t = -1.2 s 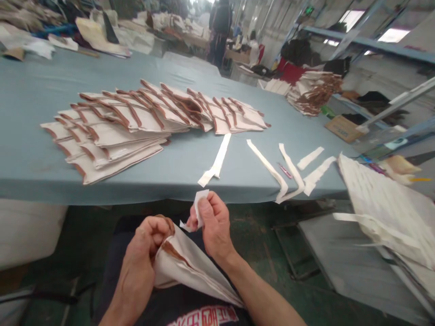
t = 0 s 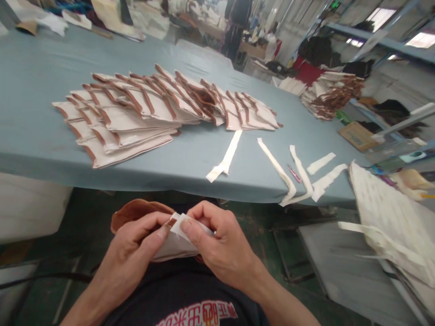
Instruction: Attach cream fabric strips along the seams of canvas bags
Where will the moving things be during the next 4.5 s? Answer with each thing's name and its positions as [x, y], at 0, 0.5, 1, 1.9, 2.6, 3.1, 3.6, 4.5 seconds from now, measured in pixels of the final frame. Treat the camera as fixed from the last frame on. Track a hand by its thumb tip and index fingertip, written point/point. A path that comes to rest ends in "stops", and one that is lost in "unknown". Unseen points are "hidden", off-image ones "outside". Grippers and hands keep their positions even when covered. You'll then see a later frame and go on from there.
cream canvas bag with brown trim: [167, 243] [171, 244] [168, 239] [165, 237] [159, 229] [169, 233] [173, 248] [176, 234]
cream fabric strip: [182, 226] [186, 221] [183, 214] [180, 214] [178, 218] [184, 229] [188, 241] [198, 225]
left hand: [170, 226]/[176, 232] [173, 219]/[178, 223] [171, 215]/[177, 219] [170, 215]/[175, 222] [167, 223]/[174, 225] [170, 225]/[175, 236] [170, 224]/[172, 230] [189, 217]/[191, 215]
right hand: [180, 224]/[186, 235] [183, 216]/[189, 226] [178, 210]/[184, 219] [175, 213]/[183, 217] [171, 218]/[182, 222] [164, 218]/[181, 225] [168, 235]/[186, 230] [197, 240]/[205, 246]

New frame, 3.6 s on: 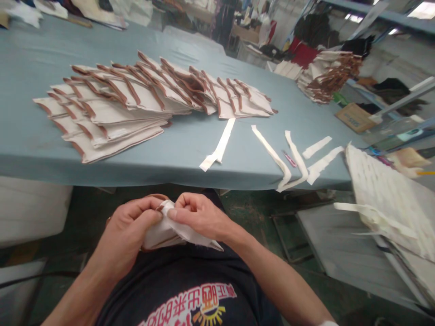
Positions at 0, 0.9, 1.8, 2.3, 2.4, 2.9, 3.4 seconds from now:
cream canvas bag with brown trim: [164, 234] [169, 221] [182, 259] [181, 255] [180, 256] [180, 262] [163, 257]
cream fabric strip: [180, 226] [190, 211] [170, 264] [163, 258] [161, 259] [156, 267] [170, 274]
left hand: [160, 211]/[164, 218] [179, 203]/[182, 203] unknown
right hand: [158, 222]/[178, 217] [190, 225]/[199, 231] [139, 258]/[145, 223] [164, 220]/[176, 221] [160, 225]/[171, 228] [162, 228]/[169, 231] [178, 230]/[171, 235]

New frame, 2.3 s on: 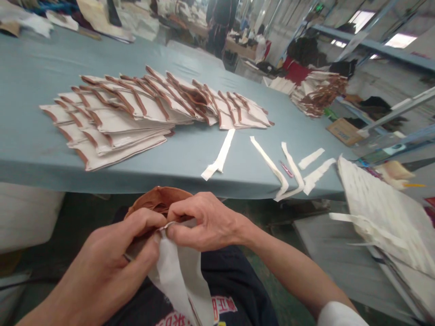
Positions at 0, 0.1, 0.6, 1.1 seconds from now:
cream canvas bag with brown trim: [187, 267] [187, 268] [186, 274] [169, 268]
cream fabric strip: [170, 270] [168, 271] [163, 280] [177, 287]
left hand: [155, 235]/[164, 235] [152, 237]/[166, 235] [154, 244]/[174, 243] [152, 233]/[151, 255]
right hand: [171, 231]/[183, 232] [167, 236]/[177, 238] [169, 239]/[175, 241] [185, 241]/[177, 246]

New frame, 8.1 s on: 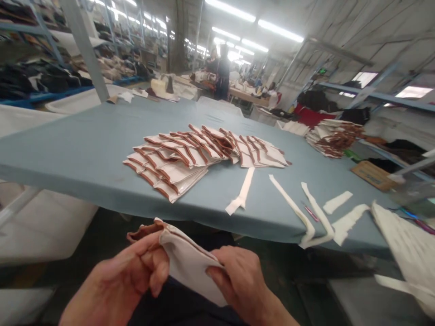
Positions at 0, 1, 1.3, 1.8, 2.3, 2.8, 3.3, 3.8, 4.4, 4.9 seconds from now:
small bunch of brown-trimmed canvas bags: [189, 261] [220, 258] [213, 257] [216, 274] [212, 267] [204, 258] [204, 256] [217, 296] [218, 293] [213, 287]
left hand: [147, 257]/[172, 242] [216, 256]/[216, 261] [217, 257]/[216, 265] [208, 263]/[208, 278] [217, 257]/[213, 270] [207, 253]/[206, 269] [205, 259]/[202, 278] [201, 275]/[197, 299] [206, 269]/[193, 302] [202, 257]/[196, 290]
right hand: [208, 267]/[207, 263] [236, 262]/[236, 264] [217, 264]/[224, 264] [216, 275]/[221, 273] [210, 262]/[221, 265] [205, 261]/[217, 267] [196, 283]/[212, 278] [205, 270]/[201, 272] [200, 259]/[203, 263] [195, 247]/[198, 252]

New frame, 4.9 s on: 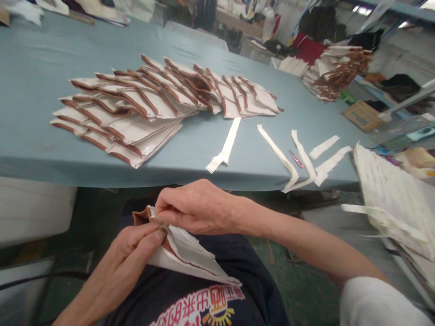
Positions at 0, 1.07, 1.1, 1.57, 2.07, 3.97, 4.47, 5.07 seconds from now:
small bunch of brown-trimmed canvas bags: [184, 254] [189, 226] [189, 225] [196, 216] [198, 221] [205, 224] [204, 217] [205, 217]
left hand: [168, 227]/[167, 258] [183, 209]/[186, 221] [183, 209]/[185, 221] [200, 209]/[196, 220] [196, 206]/[195, 218] [192, 199]/[193, 207] [197, 189]/[188, 182] [205, 177]/[200, 173]
right hand: [159, 218]/[163, 223] [203, 224]/[198, 222] [203, 225]/[198, 222] [203, 213]/[208, 221] [208, 219]/[209, 215] [209, 174]/[213, 168] [220, 160]/[218, 167] [208, 174]/[211, 166]

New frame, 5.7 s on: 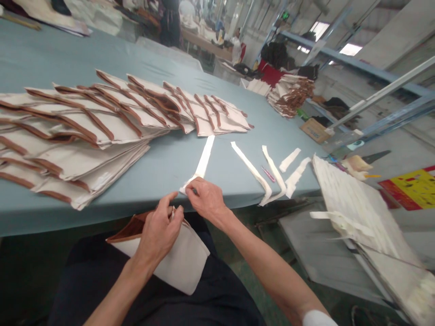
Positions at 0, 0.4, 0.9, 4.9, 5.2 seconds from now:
small bunch of brown-trimmed canvas bags: [177, 255] [177, 251] [180, 250] hidden outside
cream fabric strip: [195, 178] [194, 179] [193, 179] [141, 250] [138, 281]
right hand: [188, 188]/[187, 194] [192, 186]/[189, 192] [195, 181]/[192, 186] [160, 235]/[168, 249] [184, 242]/[182, 250]

